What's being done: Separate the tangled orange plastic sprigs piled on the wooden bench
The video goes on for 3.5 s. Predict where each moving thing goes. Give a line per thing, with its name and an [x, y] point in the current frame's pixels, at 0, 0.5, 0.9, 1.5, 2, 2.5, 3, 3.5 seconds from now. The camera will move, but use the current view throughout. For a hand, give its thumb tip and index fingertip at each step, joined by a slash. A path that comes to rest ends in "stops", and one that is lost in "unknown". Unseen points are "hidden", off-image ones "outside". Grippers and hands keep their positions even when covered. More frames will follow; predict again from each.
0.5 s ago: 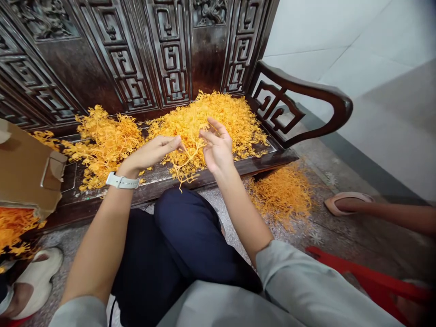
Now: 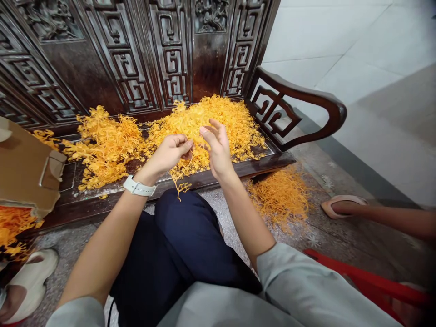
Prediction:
orange plastic sprig: [184, 165] [191, 162] [205, 165] [196, 165] [154, 128] [163, 131] [180, 151] [170, 158]
left hand: [198, 144]/[190, 153] [200, 135]/[191, 143] [216, 149]/[208, 151] [196, 159]/[189, 149] [162, 142]/[157, 134] [167, 142]/[163, 138] [176, 154]/[178, 149] [169, 154]/[175, 150]
right hand: [199, 129]/[205, 122] [204, 136]/[212, 130] [216, 131]/[218, 137] [236, 118]/[246, 137] [254, 127]/[260, 143] [204, 108]/[196, 121] [202, 118]/[205, 125] [246, 109]/[250, 108]

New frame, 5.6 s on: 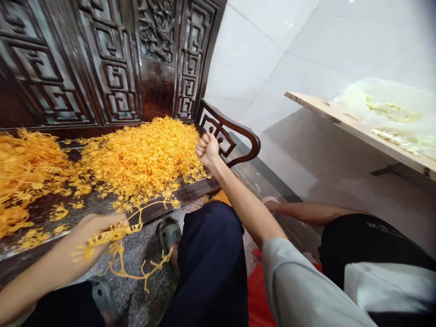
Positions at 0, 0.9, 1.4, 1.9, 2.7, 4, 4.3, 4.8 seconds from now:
orange plastic sprig: hidden [114, 222] [112, 224] [122, 214] [133, 195] [164, 130] [127, 164] [131, 168]
right hand: [197, 132]/[200, 145] [93, 165]/[123, 168] [156, 126]/[163, 137] [157, 139]/[159, 139] [118, 170]/[135, 165] [157, 123]/[164, 129] [116, 153]/[134, 150] [128, 135]/[143, 139]

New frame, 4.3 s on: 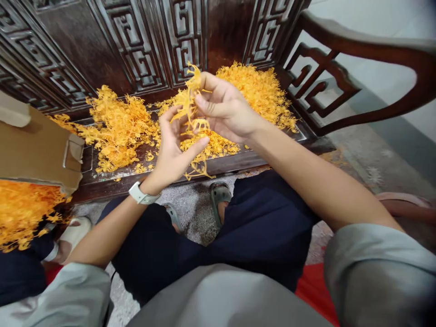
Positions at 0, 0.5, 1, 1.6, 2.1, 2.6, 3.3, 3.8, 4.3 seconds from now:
orange plastic sprig: [192, 111] [195, 119] [205, 127] [207, 158] [197, 136] [202, 128] [185, 154] [161, 173] [158, 176]
left hand: [208, 137]/[183, 108] [197, 138]/[191, 146] [205, 127]/[199, 137] [208, 131]/[199, 145] [202, 119]/[205, 124] [205, 121]/[203, 130] [200, 137]/[193, 144] [169, 138]/[168, 145] [167, 143]/[167, 147]
right hand: [183, 97]/[199, 94] [193, 78]/[207, 84] [214, 88]/[218, 88] [281, 58]/[278, 78] [232, 80]/[228, 89] [204, 89]/[209, 102] [202, 94]/[209, 102] [224, 81]/[222, 92] [200, 77]/[195, 89]

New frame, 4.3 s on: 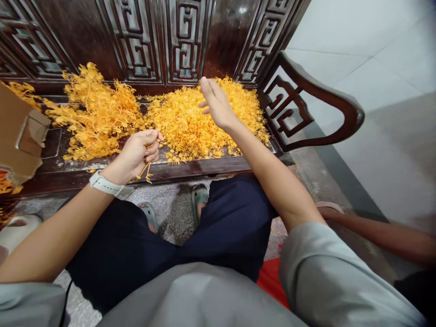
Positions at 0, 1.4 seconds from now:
orange plastic sprig: [146, 168] [162, 176]
left hand: [160, 136]/[160, 140] [170, 155]/[168, 165]

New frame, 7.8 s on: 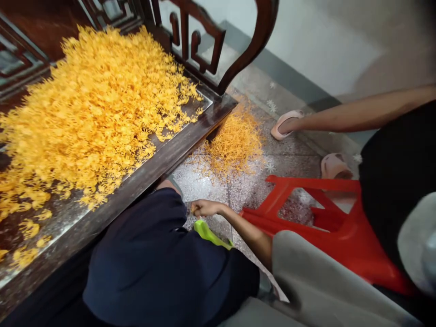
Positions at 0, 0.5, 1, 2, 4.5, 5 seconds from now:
right hand: [188, 213]/[189, 213] [185, 190]/[183, 190] [174, 179]/[181, 181] outside outside outside

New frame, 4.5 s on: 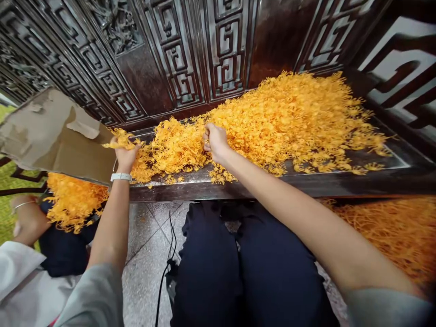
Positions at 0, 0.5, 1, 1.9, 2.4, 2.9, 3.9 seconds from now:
tangled clump of orange plastic sprigs: [160, 148] [172, 153] [167, 147] [168, 147] [162, 148] [155, 150] [155, 150]
orange plastic sprig: hidden hidden [196, 120] [187, 95] [377, 37] [292, 155] [304, 179]
left hand: [140, 144]/[127, 135] [191, 155]/[181, 136] [174, 148]/[162, 142] [174, 152]/[162, 149] unknown
right hand: [205, 126]/[211, 132] [166, 130]/[179, 141] [195, 106]/[202, 112] [198, 37]/[207, 83] outside/[385, 51] [332, 121]/[331, 151] [367, 203]/[326, 193]

